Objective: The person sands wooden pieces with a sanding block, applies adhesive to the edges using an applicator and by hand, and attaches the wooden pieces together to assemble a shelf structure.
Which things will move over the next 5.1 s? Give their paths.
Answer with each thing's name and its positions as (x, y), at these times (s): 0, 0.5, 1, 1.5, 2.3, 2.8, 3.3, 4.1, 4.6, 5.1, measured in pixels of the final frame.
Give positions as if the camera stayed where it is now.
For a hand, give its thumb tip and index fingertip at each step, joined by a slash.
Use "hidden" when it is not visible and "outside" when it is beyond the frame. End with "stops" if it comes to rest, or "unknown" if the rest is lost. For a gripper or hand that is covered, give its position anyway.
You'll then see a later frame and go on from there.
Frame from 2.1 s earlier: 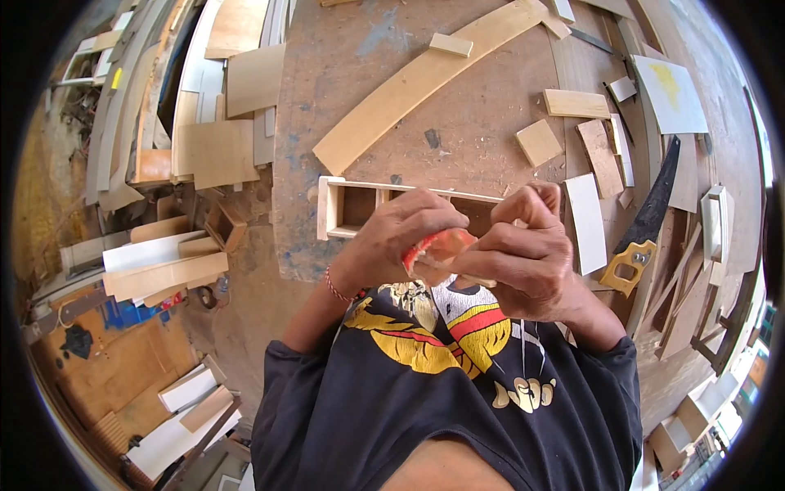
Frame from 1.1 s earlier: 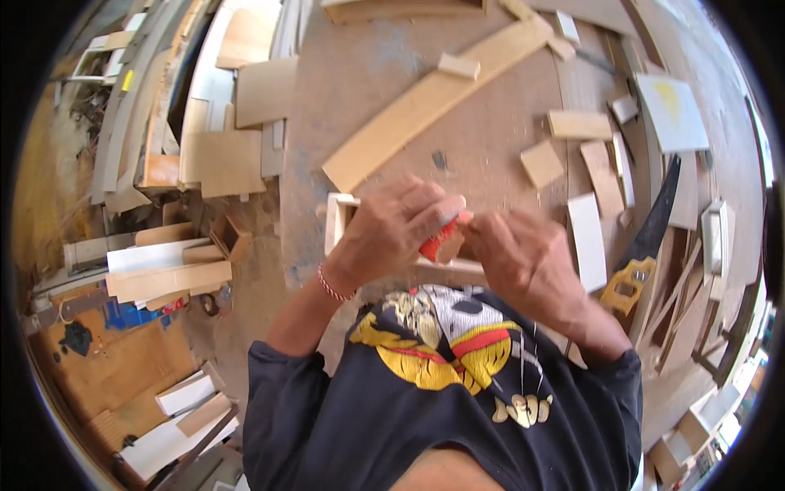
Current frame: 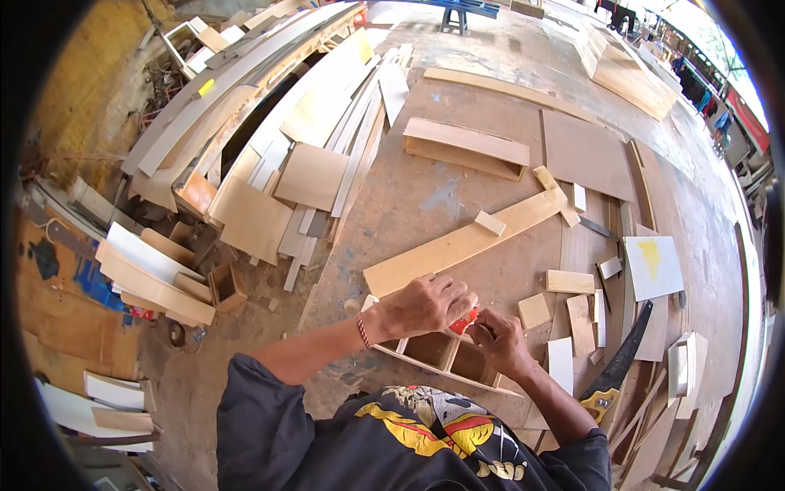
red plastic glue cup: (464, 319) (471, 324) (483, 323) (495, 314) (491, 291) (473, 304) stops
flat wooden glue applicator stick: hidden hidden hidden (496, 331) (522, 304) (494, 295) (424, 261) (381, 292) (380, 295) (382, 286)
short rectangular wooden end panel: (369, 303) (369, 303) (369, 303) (369, 303) (369, 303) (369, 303) (363, 309) (340, 309) (347, 305) (351, 302)
left hand: (452, 310)/(467, 295) (463, 312)/(482, 297) (478, 312)/(498, 298) (487, 305)/(506, 291) (490, 311)/(487, 283) (441, 310)/(431, 280) (361, 324)/(352, 310) (340, 322)/(329, 308) (349, 321)/(336, 302) (352, 317)/(342, 301)
right hand: (470, 328)/(473, 328) (475, 327)/(478, 329) (490, 326)/(488, 333) (505, 326)/(498, 330) (528, 320)/(525, 319) (501, 309)/(499, 308) (431, 272)/(429, 271) (386, 277)/(383, 278) (394, 277)/(380, 282) (386, 272)/(382, 273)

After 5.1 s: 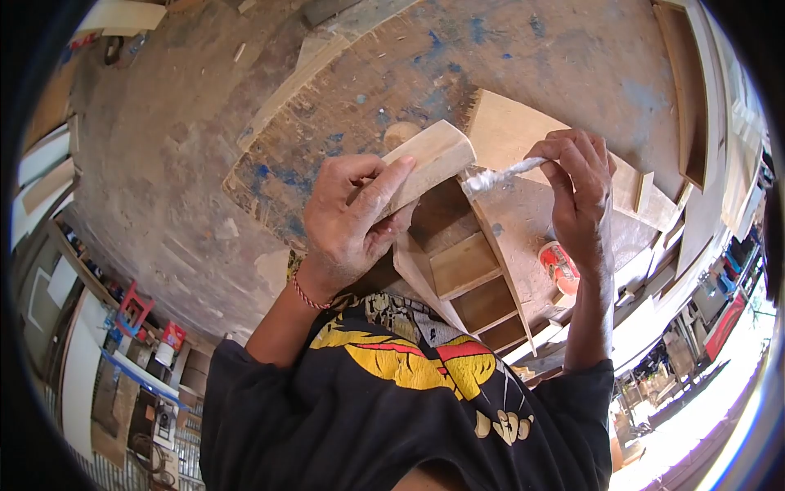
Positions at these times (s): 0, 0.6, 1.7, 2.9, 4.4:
flat wooden glue applicator stick: (508, 172) (486, 168) (489, 169) (532, 229) (462, 215)
short rectangular wooden end panel: (423, 163) (420, 161) (404, 160) (402, 160) (393, 156)
left hand: (404, 197)/(407, 161) (396, 195)/(406, 151) (382, 189)/(368, 159) (379, 189)/(367, 157) (372, 185)/(356, 154)
right hand: (540, 158)/(532, 155) (539, 158)/(515, 149) (544, 161)/(519, 150) (565, 189)/(553, 187) (516, 210)/(508, 199)

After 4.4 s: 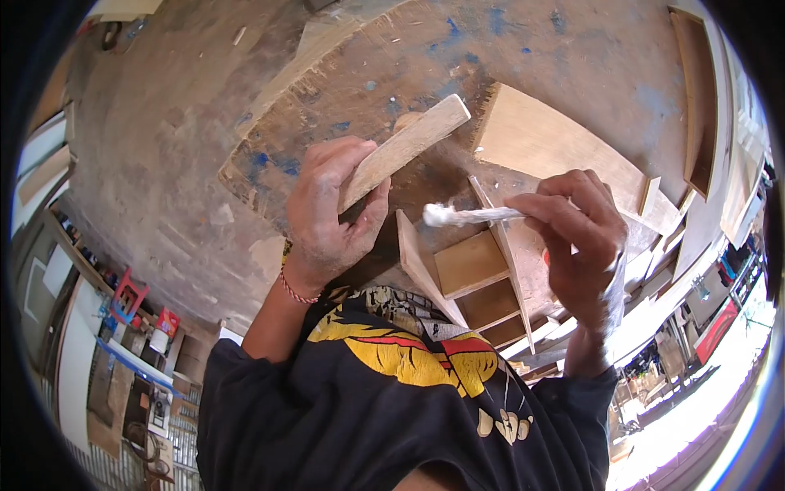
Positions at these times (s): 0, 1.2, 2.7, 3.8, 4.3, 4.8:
flat wooden glue applicator stick: (476, 215) (439, 244) (597, 326) (588, 296) (579, 309) (579, 309)
short rectangular wooden end panel: (405, 149) (385, 143) (409, 159) (571, 279) (356, 177) (336, 171)
left hand: (380, 178)/(367, 145) (363, 174)/(347, 141) (386, 187)/(379, 159) (523, 302)/(540, 277) (342, 209)/(322, 190) (327, 208)/(303, 185)
right hand: (531, 212)/(525, 200) (488, 241)/(482, 237) (618, 316)/(618, 312) (601, 322)/(603, 305) (591, 314)/(586, 288) (443, 218)/(413, 213)

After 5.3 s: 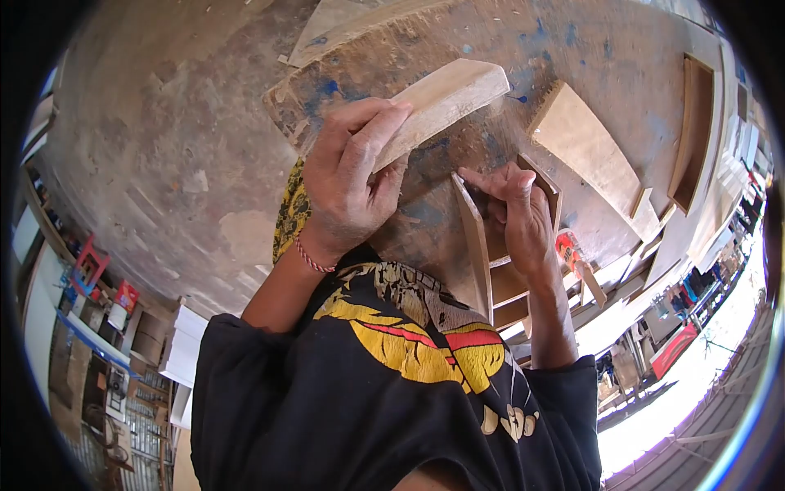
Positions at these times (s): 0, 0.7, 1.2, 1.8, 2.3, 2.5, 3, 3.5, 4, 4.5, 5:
short rectangular wooden end panel: (439, 107) (436, 105) hidden hidden (471, 125) (484, 135) (493, 130) stops
right hand: (524, 169)/(466, 171) (506, 161)/(459, 171) (537, 193)/(468, 193) (550, 249)/(485, 195) (526, 248)/(474, 200) (619, 297)/(521, 217) (618, 163)/(525, 153) (598, 164)/(522, 156) (622, 177)/(527, 168) (655, 231)/(547, 176) (647, 211)/(543, 193)

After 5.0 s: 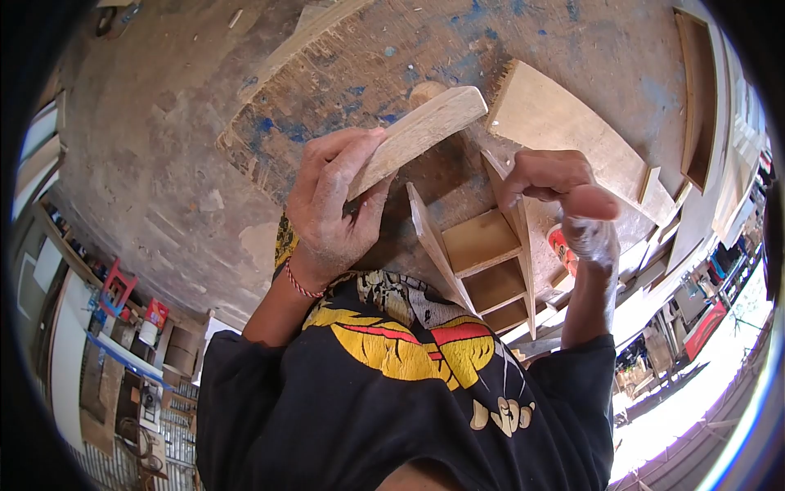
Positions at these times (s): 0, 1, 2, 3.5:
left hand: (394, 166)/(379, 132) (393, 166)/(378, 131) (392, 162)/(377, 128) (404, 167)/(396, 133)
right hand: (615, 214)/(505, 194) (597, 196)/(497, 148) (578, 183)/(491, 165) (626, 192)/(508, 153)

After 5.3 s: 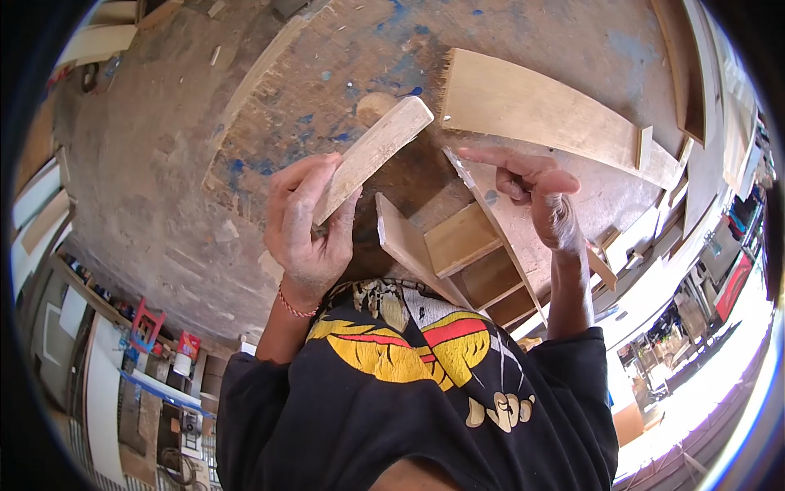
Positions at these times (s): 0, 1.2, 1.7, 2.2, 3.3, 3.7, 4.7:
short rectangular wooden end panel: hidden (368, 153) (369, 155) (348, 160) (351, 173) (373, 182) (403, 187)
right hand: (578, 192)/(465, 153) (578, 253)/(467, 177) (570, 289)/(473, 176) (376, 272)/(381, 199) (421, 318)/(393, 243) (461, 158)/(451, 119) (445, 161)/(439, 100)

